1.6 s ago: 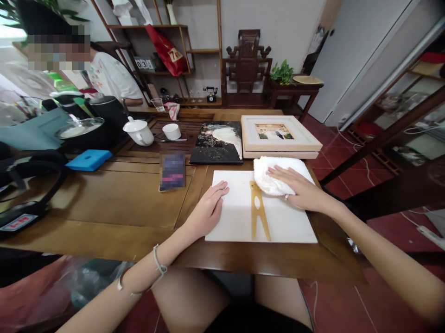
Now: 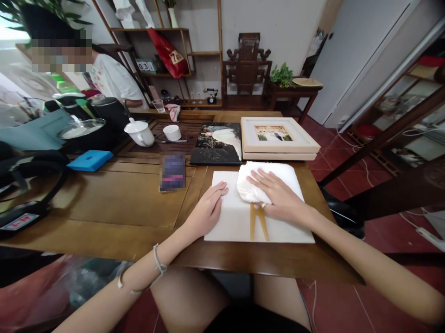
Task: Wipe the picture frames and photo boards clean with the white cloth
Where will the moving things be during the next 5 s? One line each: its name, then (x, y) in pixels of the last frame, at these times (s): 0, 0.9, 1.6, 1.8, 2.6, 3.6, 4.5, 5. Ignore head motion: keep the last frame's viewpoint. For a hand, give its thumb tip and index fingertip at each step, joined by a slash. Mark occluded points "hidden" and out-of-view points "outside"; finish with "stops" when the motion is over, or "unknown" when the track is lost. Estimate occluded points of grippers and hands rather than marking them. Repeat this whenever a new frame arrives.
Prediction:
white cloth: (267, 183) (259, 184) (255, 194) (252, 257) (235, 183) (260, 189) (266, 182) (256, 236)
right hand: (265, 204)/(248, 179) (249, 202)/(241, 179) (244, 218)/(238, 190) (237, 277)/(228, 231) (220, 178)/(219, 172) (264, 210)/(245, 189) (261, 195)/(250, 176) (263, 269)/(232, 231)

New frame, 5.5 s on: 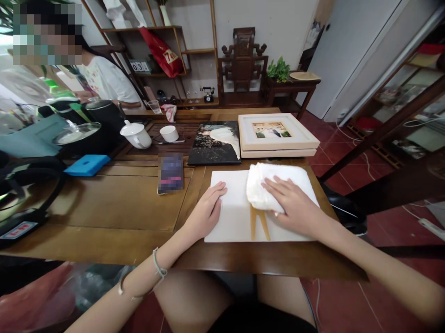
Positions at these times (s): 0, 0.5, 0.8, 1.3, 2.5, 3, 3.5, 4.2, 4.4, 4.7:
white cloth: (278, 188) (278, 179) (279, 205) (280, 182) (280, 186) (282, 192) (297, 225) (268, 204) (264, 243) (252, 192)
right hand: (276, 212)/(262, 187) (277, 196)/(263, 175) (275, 230)/(257, 199) (266, 188)/(261, 171) (278, 206)/(263, 187) (282, 210)/(265, 190) (304, 253)/(272, 218) (267, 232)/(245, 204) (270, 272)/(235, 236) (251, 216)/(237, 194)

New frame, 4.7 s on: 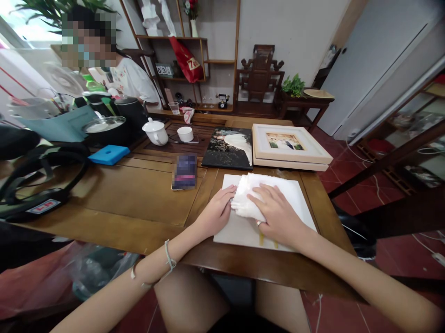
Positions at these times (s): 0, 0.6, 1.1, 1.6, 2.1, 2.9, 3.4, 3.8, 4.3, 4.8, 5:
white cloth: (263, 198) (262, 205) (245, 186) (291, 201) (278, 197) (287, 197) (308, 256) (291, 188) (312, 265) (291, 189) (292, 209)
right hand: (260, 222)/(248, 199) (255, 212)/(247, 197) (235, 184)/(233, 187) (285, 208)/(276, 191) (279, 216)/(263, 195) (285, 216)/(270, 189) (341, 282)/(285, 245) (297, 201)/(277, 183) (340, 296)/(286, 250) (287, 204)/(273, 183) (290, 234)/(269, 201)

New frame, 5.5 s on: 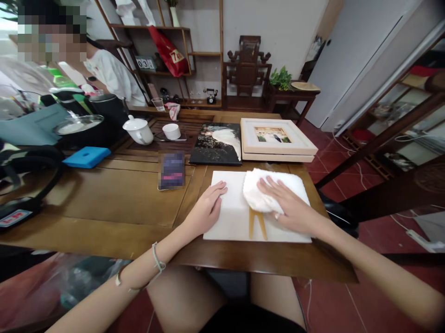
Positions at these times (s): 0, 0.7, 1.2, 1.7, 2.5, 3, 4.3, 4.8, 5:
white cloth: (274, 191) (254, 218) (245, 261) (250, 185) (286, 208) (280, 183) (297, 253) (274, 179) (276, 205)
right hand: (271, 210)/(256, 184) (252, 246)/(237, 210) (230, 289)/(220, 238) (237, 180)/(233, 178) (287, 219)/(270, 200) (276, 198)/(263, 177) (334, 276)/(282, 259) (268, 190)/(257, 173) (276, 232)/(251, 203)

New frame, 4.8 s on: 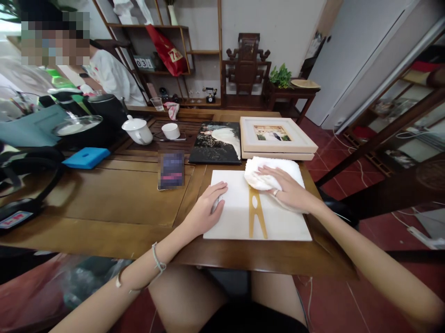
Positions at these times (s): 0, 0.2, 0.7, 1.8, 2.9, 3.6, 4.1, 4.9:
white cloth: (274, 178) (276, 204) (265, 188) (258, 187) (233, 181) (294, 226) (280, 188) (271, 184)
right hand: (268, 189)/(257, 172) (277, 231)/(251, 202) (259, 203)/(244, 179) (247, 209)/(238, 182) (221, 178)/(224, 181) (295, 235)/(276, 211) (284, 209)/(262, 187) (263, 201)/(252, 180)

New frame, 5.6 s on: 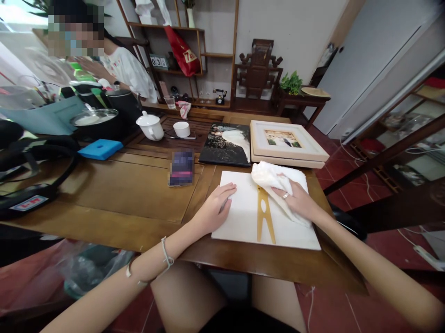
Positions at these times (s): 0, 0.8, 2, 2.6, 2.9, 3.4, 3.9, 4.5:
white cloth: (282, 187) (266, 195) (263, 205) (246, 182) (280, 187) (297, 228) (295, 210) (287, 193)
right hand: (271, 189)/(269, 175) (259, 217)/(247, 192) (252, 208)/(245, 198) (234, 179)/(237, 185) (271, 182)/(269, 183) (298, 247)/(277, 220) (304, 235)/(278, 204) (273, 187)/(271, 174)

